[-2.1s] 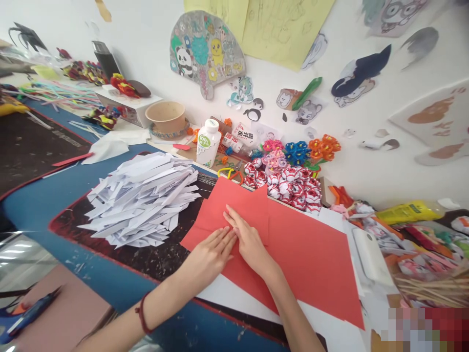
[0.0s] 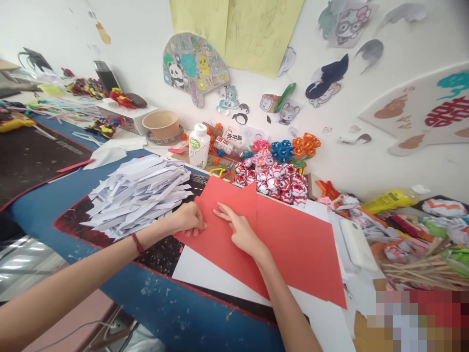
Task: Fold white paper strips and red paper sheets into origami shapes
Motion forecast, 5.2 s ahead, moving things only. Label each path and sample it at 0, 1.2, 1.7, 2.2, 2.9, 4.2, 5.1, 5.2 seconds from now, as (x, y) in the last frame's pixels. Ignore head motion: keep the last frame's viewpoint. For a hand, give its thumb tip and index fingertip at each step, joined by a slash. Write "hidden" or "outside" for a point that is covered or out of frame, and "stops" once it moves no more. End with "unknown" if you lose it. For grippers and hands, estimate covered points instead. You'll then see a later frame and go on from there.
red paper sheet with diagonal crease: (238, 208) (234, 209) (232, 206) (230, 206) (230, 210) (234, 239) (233, 245) (236, 244)
rectangular red paper strip: hidden hidden hidden hidden hidden (217, 215) (212, 236) (211, 237)
left hand: (208, 227)/(200, 232) (178, 221)/(174, 229) (208, 208)/(203, 212) (210, 208)/(207, 211) (210, 209)/(207, 211) (215, 212)/(205, 211) (210, 230)/(203, 222) (210, 230)/(203, 223)
right hand: (237, 237)/(219, 203) (230, 227)/(218, 206) (210, 227)/(221, 236) (215, 230)/(223, 237) (241, 235)/(253, 243) (263, 238)/(259, 206) (260, 245)/(274, 213) (249, 236)/(263, 208)

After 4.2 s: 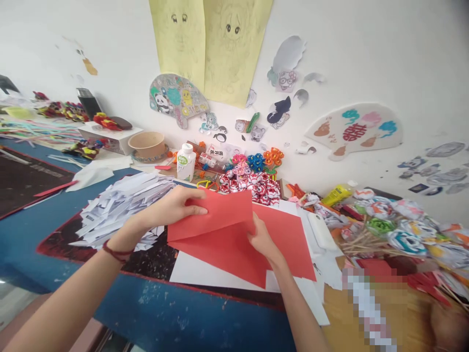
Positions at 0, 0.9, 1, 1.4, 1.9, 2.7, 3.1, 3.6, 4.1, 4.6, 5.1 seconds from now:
red paper sheet with diagonal crease: (224, 233) (223, 242) (226, 241) (223, 235) (238, 237) (245, 236) (247, 237) (248, 237) (253, 240) (250, 244) (249, 244)
rectangular red paper strip: (209, 215) (205, 237) (204, 237) (202, 231) (209, 243) (216, 241) (219, 241) (220, 241) (225, 237) (222, 240) (222, 241)
left hand: (208, 209)/(200, 211) (203, 230)/(195, 227) (203, 230)/(196, 227) (199, 226)/(194, 227) (224, 214)/(228, 201) (240, 210)/(238, 212) (240, 210)/(239, 214) (242, 207)/(241, 213) (233, 204)/(228, 206) (227, 206)/(221, 210) (225, 211)/(215, 216)
right hand: (247, 231)/(242, 206) (245, 238)/(255, 213) (236, 232)/(246, 210) (228, 210)/(230, 209) (239, 215)/(236, 211) (242, 210)/(239, 216) (244, 210)/(241, 218) (243, 209)/(241, 217) (249, 207)/(246, 211) (246, 210)/(247, 214) (245, 211)/(248, 219)

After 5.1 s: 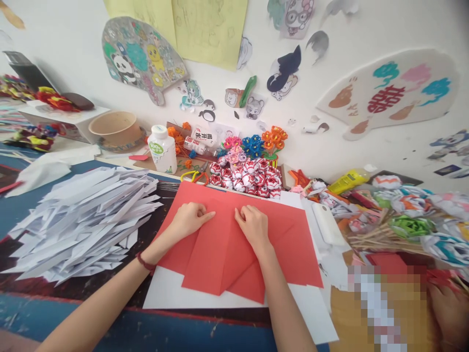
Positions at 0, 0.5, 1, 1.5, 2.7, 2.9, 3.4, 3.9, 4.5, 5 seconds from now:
red paper sheet with diagonal crease: (243, 250) (244, 252) (246, 249) (250, 246) (252, 237) stops
rectangular red paper strip: (210, 249) (209, 248) (214, 245) (214, 242) (212, 244) (214, 246) (211, 245) (208, 244) (209, 246) (214, 262)
left hand: (214, 211)/(201, 218) (209, 222)/(193, 229) (213, 227)/(197, 234) (209, 232)/(192, 239) (203, 249)/(189, 262) (203, 258)/(189, 268) (199, 268)/(186, 275) (195, 274)/(179, 282) (196, 281)/(179, 287) (203, 291)/(181, 299)
right hand: (239, 209)/(242, 218) (240, 209)/(240, 216) (240, 221)/(239, 228) (242, 222)/(237, 228) (233, 246)/(234, 252) (230, 268)/(231, 255) (228, 274)/(230, 247) (227, 275)/(229, 247) (227, 284)/(230, 247) (231, 272)/(226, 257)

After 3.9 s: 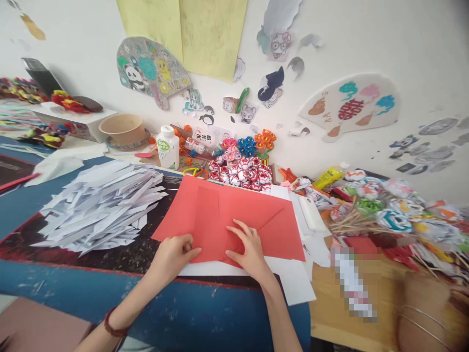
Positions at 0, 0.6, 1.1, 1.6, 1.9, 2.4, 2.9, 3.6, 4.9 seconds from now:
red paper sheet with diagonal crease: (246, 217) (247, 217) (248, 216) (248, 216) (246, 214) (238, 221) (238, 221) (236, 214) (233, 227)
rectangular red paper strip: (209, 227) (210, 228) (216, 238) (297, 271) (312, 288) (355, 295) (351, 306) (316, 276) (312, 297)
stack of red paper sheets: (234, 219) (234, 219) (234, 219) (234, 219) (234, 219) (234, 219) (230, 216) (227, 216) (220, 212)
left hand: (198, 247)/(186, 253) (200, 252)/(186, 256) (207, 257)/(189, 262) (236, 249)/(237, 234) (239, 242)/(241, 229) (251, 249)/(256, 235) (263, 250)/(270, 245) (249, 244)/(265, 234) (208, 248)/(214, 234)
right hand: (225, 249)/(227, 228) (225, 256)/(227, 227) (230, 240)/(225, 232) (291, 265)/(284, 262) (306, 287)/(301, 287) (345, 304)/(341, 296) (344, 313)/(338, 309) (312, 271)/(318, 268) (283, 232)/(288, 220)

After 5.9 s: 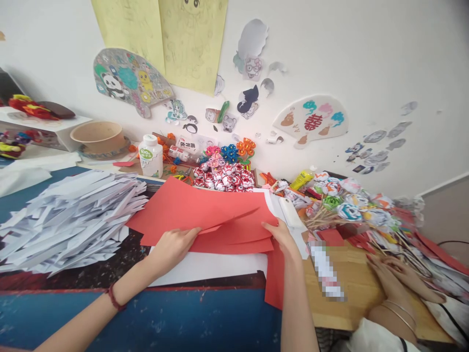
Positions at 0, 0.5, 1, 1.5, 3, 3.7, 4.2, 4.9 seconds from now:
red paper sheet with diagonal crease: (213, 219) (214, 198) (220, 199) (215, 192) (210, 208) (205, 216) (209, 216) (211, 217)
stack of red paper sheets: (205, 220) (214, 227) (205, 227) (203, 230) (188, 216) stops
left hand: (191, 236)/(199, 231) (192, 216)/(193, 222) (196, 221)/(201, 217) (186, 222)/(195, 206) (178, 233)/(192, 217) (203, 243)/(204, 230) (199, 205)/(192, 215) (214, 208)/(212, 209)
right hand: (263, 221)/(265, 218) (256, 216)/(256, 210) (241, 215)/(240, 213) (240, 227)/(238, 230) (258, 222)/(253, 222) (220, 211)/(220, 212) (227, 206)/(237, 200) (205, 219)/(218, 198)

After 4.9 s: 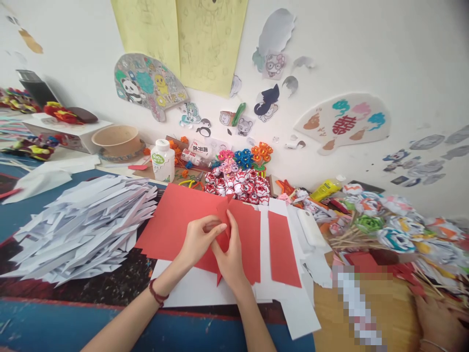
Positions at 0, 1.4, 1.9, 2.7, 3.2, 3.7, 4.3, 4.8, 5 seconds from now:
red paper sheet with diagonal crease: (222, 233) (225, 246) (225, 250) (219, 260) (217, 276) (302, 256) (275, 260) (276, 260) (282, 260)
flat red paper sheet: (196, 217) (196, 217) (196, 217) (196, 217) (196, 217) (199, 229) (195, 227) (191, 226) (194, 230)
left hand: (226, 224)/(224, 224) (184, 238)/(176, 247) (174, 262)/(183, 226) (166, 258)/(183, 253) (176, 262)/(187, 240) (201, 262)/(205, 241) (187, 250)/(198, 247) (194, 251)/(194, 251) (200, 262)/(199, 257)
right hand: (215, 235)/(230, 212) (256, 248)/(256, 254) (262, 239)/(259, 235) (254, 298)/(228, 277) (255, 305)/(235, 288) (317, 306)/(301, 280) (292, 304)/(263, 275) (243, 267)/(252, 238) (248, 260)/(254, 235)

